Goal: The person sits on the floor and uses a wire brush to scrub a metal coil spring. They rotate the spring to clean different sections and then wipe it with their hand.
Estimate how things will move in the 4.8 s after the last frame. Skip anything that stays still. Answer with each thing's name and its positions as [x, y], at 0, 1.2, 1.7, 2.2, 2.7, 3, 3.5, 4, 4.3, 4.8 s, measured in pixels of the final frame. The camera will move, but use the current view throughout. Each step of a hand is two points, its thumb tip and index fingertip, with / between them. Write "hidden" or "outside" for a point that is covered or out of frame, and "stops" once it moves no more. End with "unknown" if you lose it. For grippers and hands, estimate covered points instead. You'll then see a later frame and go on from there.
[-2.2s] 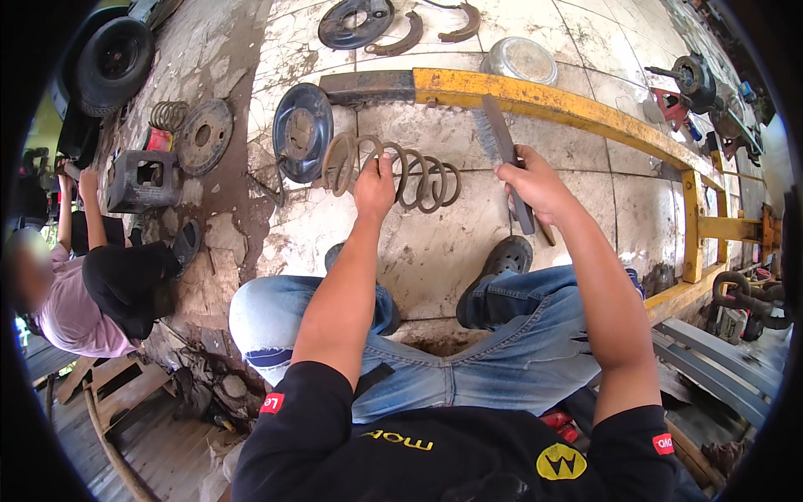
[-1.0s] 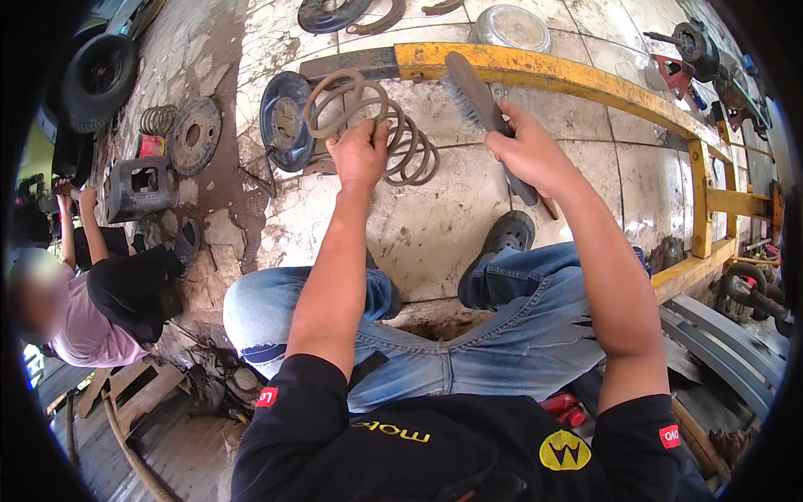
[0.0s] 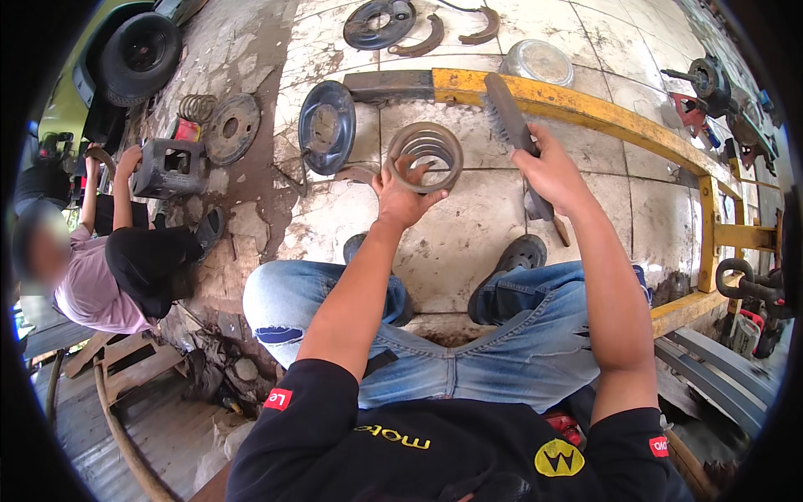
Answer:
wire brush: [517, 141] [464, 174] [450, 136] [452, 126] [487, 175] [441, 126] [491, 151] [468, 190] [474, 192] [457, 152]
left hand: [441, 193]/[422, 167] [381, 125]/[384, 135] [389, 123]/[388, 136] [392, 123]/[387, 135] [391, 120]/[384, 130] [392, 123]/[386, 135] [389, 120]/[385, 133] [384, 118]/[379, 133] stops
right hand: [515, 152]/[527, 128] [470, 198]/[479, 158] [453, 164]/[466, 131] [457, 162]/[471, 129] [488, 193]/[493, 168] [456, 152]/[453, 124] [500, 172]/[495, 140] [458, 207]/[477, 182] [469, 208]/[488, 182] [445, 182]/[470, 156]

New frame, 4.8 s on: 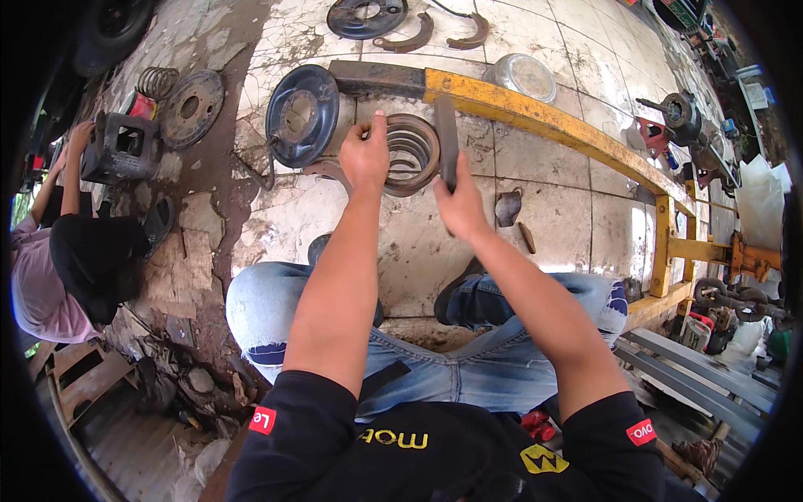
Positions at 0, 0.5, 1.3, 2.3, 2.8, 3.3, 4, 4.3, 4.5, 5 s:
rusty coil spring: [405, 154] [411, 148] [408, 150] [402, 155] [406, 147] [403, 155] [370, 173] [428, 175] [442, 169] [454, 173]
wire brush: [448, 157] [456, 172] [462, 178] [538, 176] [548, 174] [560, 155] [536, 163] [532, 156] [555, 143] [426, 158]
left hand: [378, 112]/[365, 128] [375, 112]/[370, 129] [372, 112]/[370, 130] [369, 117]/[360, 122] [448, 161]/[426, 121] [432, 176]/[429, 133] [327, 182]/[298, 163] [354, 199]/[351, 171] [367, 187]/[367, 165] [373, 182]/[376, 168]
right hand: [434, 187]/[459, 162] [438, 190]/[465, 172] [438, 191]/[460, 180] [522, 180]/[521, 171] [540, 180]/[532, 165] [557, 164]/[546, 152] [522, 176]/[518, 163] [520, 163]/[529, 149] [533, 155]/[537, 138] [431, 194]/[442, 158]

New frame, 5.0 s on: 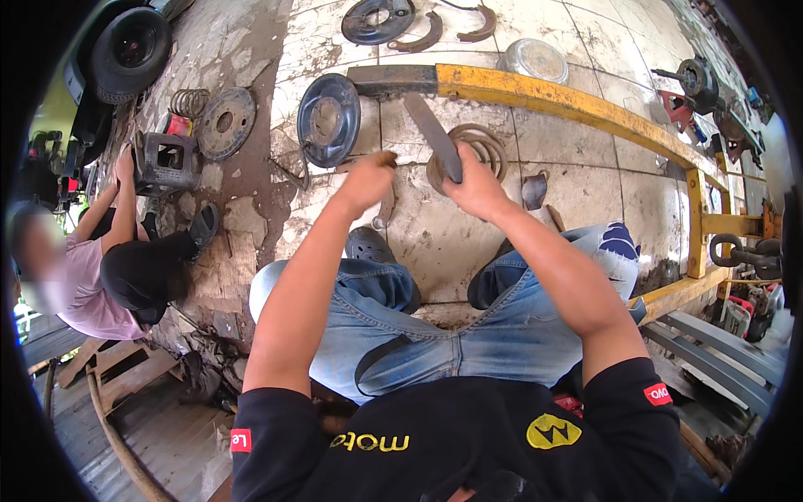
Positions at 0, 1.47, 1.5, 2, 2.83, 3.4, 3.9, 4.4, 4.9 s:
rusty coil spring: [469, 158] [449, 156] [448, 156] [434, 153] [435, 152] [430, 152] [432, 152] [432, 148] [430, 157]
wire brush: [440, 146] [516, 128] [515, 127] [523, 125] [497, 83] stops
reddish-brown sandpaper piece: [533, 191] [533, 191] [533, 191] [533, 191] [533, 191] [533, 191] [525, 182] [484, 120] [455, 120]
left hand: [394, 172]/[399, 160] [433, 169]/[424, 175] [431, 169]/[424, 175] [403, 153]/[398, 149] [407, 138]/[401, 134] [400, 135]/[393, 134] [405, 137]/[396, 136] [411, 135]/[386, 136] [408, 165]/[401, 154]
right hand: [449, 179]/[457, 145] [511, 149]/[518, 121] [509, 149]/[516, 121] [514, 151]/[522, 123] [520, 106]/[515, 80] [549, 145]/[553, 144] [523, 172]/[530, 174] [490, 134]/[488, 117] [472, 136]/[466, 118]

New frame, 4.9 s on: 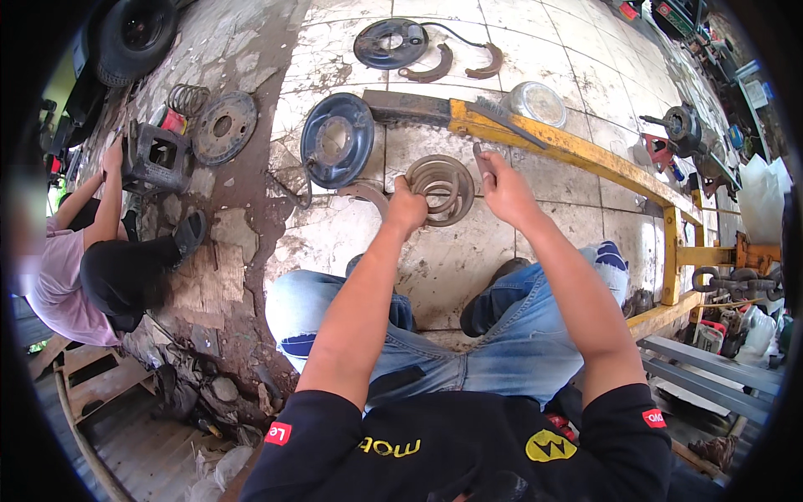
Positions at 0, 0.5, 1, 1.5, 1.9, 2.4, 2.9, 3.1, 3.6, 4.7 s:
rusty coil spring: [439, 190] [445, 190] [453, 191] [457, 190] stops
reddish-brown sandpaper piece: [481, 159] [489, 181] [502, 186] [491, 175] [494, 182] [493, 171] [498, 185] [497, 188] [493, 180] [498, 169]
left hand: [419, 195]/[410, 183] [425, 178]/[419, 174] [427, 172]/[420, 173] [433, 166]/[430, 160] [437, 165]/[435, 158] stops
right hand: [487, 174]/[482, 156] [483, 200]/[481, 177] [498, 202]/[498, 176] [487, 212]/[489, 168] [494, 220]/[495, 169] [494, 216]/[496, 164] [498, 221]/[499, 172] [504, 232]/[498, 186] [497, 214]/[488, 180] [498, 194]/[484, 169]

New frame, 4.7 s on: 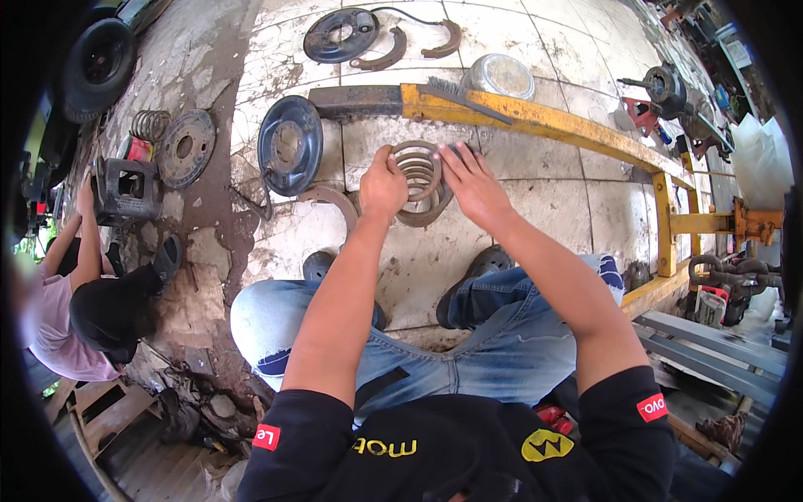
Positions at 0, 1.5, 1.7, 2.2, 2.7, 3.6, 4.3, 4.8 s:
reddish-brown sandpaper piece: [452, 156] [479, 157] [469, 153] [467, 157] [467, 159] [472, 153] [476, 183] [437, 176]
left hand: [390, 155]/[388, 149] [379, 182]/[361, 174] [378, 199]/[366, 195] [394, 189]/[404, 198] [386, 164]/[367, 150] [399, 197]/[407, 196] [386, 169]/[387, 180] [389, 168]/[391, 189]
right hand: [459, 182]/[440, 156] [485, 178]/[475, 141] [490, 188]/[472, 148] [484, 190]/[471, 150] [482, 192]/[470, 153] [487, 186]/[474, 148] [484, 190]/[473, 159] [440, 140]/[425, 156]

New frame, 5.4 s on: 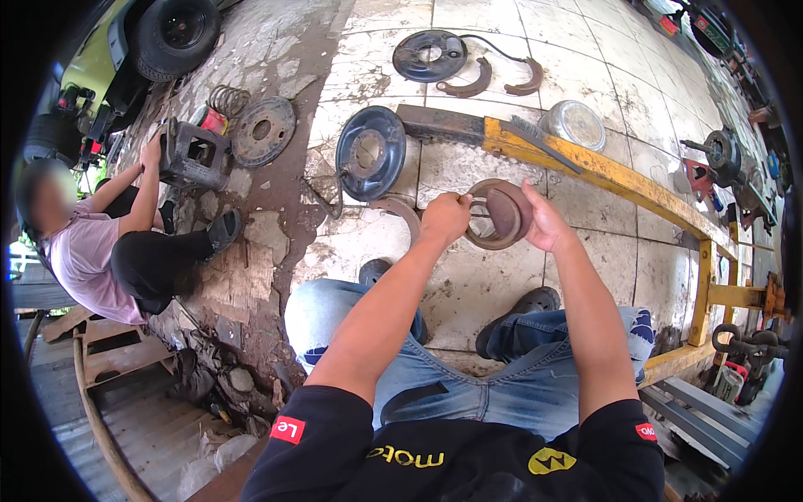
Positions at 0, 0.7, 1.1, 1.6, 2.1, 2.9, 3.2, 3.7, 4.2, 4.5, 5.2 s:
rusty coil spring: [494, 215] [490, 207] [492, 215] [491, 216] [485, 211] [484, 200] [477, 210] [474, 210] [485, 213] stops
reddish-brown sandpaper piece: [506, 211] [570, 216] [566, 206] [576, 198] [577, 200] [573, 198] [575, 199] [577, 201] [580, 204] [584, 203] [561, 208]
left hand: [467, 195]/[458, 208] [464, 190]/[457, 198] [464, 197]/[459, 204] [470, 214]/[461, 217] [457, 203]/[455, 189] [463, 206]/[462, 207] [448, 196]/[452, 198] [457, 200]/[451, 204] [470, 209]/[471, 184] [467, 198]/[456, 193] [461, 208]/[459, 207]
right hand: [529, 179]/[502, 190] [596, 182]/[571, 192] [597, 177]/[567, 178] [612, 175]/[579, 170] stops

